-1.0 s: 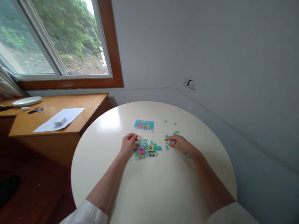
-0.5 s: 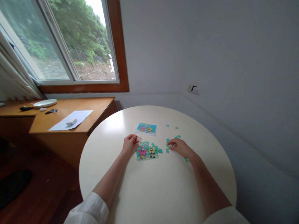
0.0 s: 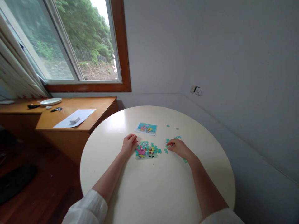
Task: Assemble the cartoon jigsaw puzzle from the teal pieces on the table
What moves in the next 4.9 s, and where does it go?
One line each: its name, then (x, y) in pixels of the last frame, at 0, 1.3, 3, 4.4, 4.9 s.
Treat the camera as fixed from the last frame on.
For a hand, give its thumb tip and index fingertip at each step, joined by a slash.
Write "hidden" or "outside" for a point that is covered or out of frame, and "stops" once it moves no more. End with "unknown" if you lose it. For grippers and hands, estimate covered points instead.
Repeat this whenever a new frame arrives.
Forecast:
left hand: (136, 136)/(136, 137) (137, 137)/(138, 139) (145, 142)/(146, 144) (146, 135)/(144, 138) (142, 136)/(138, 141)
right hand: (168, 148)/(167, 146) (172, 137)/(172, 139) (171, 142)/(166, 141) (186, 143)/(180, 140) (181, 141)/(176, 140)

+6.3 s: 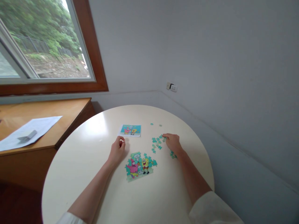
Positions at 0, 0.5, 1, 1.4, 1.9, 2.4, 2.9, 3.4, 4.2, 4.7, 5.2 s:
teal jigsaw piece: hidden hidden (163, 136) (164, 136) (164, 136) (162, 132) (148, 142) (144, 152) (143, 157) stops
right hand: (168, 138)/(161, 136) (169, 132)/(163, 129) (164, 137)/(163, 134) (165, 137)/(164, 136) (164, 138)/(164, 136) (162, 132)/(162, 130) (149, 142)/(146, 140) (144, 152)/(145, 151) (144, 155)/(143, 157) stops

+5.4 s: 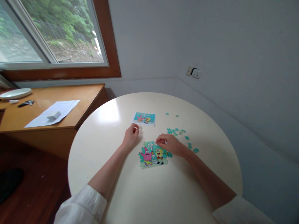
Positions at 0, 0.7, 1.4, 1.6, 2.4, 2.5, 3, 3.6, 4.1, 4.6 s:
right hand: (161, 144)/(156, 145) (162, 143)/(155, 146) (162, 144)/(155, 148) (162, 145)/(155, 148) (186, 130)/(178, 125) (187, 129)/(178, 126) (192, 131)/(185, 133) (182, 134)/(180, 131) stops

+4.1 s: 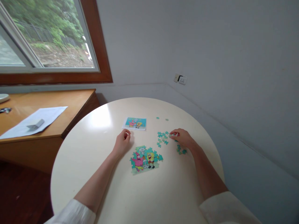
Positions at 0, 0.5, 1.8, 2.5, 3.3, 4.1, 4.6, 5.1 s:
pale green jigsaw piece: (171, 136) (171, 136) (168, 137) (163, 135) (163, 146) (160, 163) stops
left hand: (129, 135)/(130, 135) (129, 135)/(130, 136) (131, 136)/(132, 136) (138, 141)/(140, 140) stops
right hand: (171, 137)/(170, 135) (172, 138)/(171, 135) (167, 139)/(168, 137) (161, 136)/(162, 134) (163, 146)/(163, 143) (159, 161)/(161, 162) stops

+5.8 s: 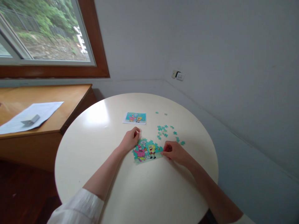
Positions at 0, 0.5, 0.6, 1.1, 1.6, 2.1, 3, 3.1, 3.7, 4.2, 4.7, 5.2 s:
right hand: (161, 153)/(165, 153) (161, 154)/(165, 155) (160, 154)/(165, 154) (169, 147)/(174, 149) (175, 141)/(180, 144) (177, 132)/(182, 137) (175, 124)/(175, 124) (173, 126)/(172, 125) (171, 129)/(170, 128) (174, 139)/(172, 136) (180, 146)/(176, 142) (176, 145)/(177, 142)

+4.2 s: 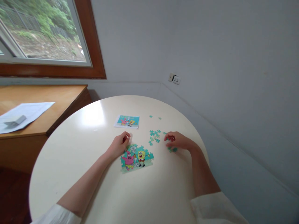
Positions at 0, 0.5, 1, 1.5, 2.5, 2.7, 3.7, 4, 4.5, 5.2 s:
teal jigsaw piece: (170, 149) (170, 149) (168, 147) (150, 135) (144, 139) (143, 141) (139, 145) stops
right hand: (167, 145)/(165, 141) (173, 152)/(168, 148) (168, 151)/(169, 149) (147, 137)/(150, 135) (145, 138)/(144, 138) (143, 140)/(142, 136) (139, 143)/(138, 144) (140, 144)/(137, 144) (141, 144)/(138, 144) (149, 133)/(148, 134)

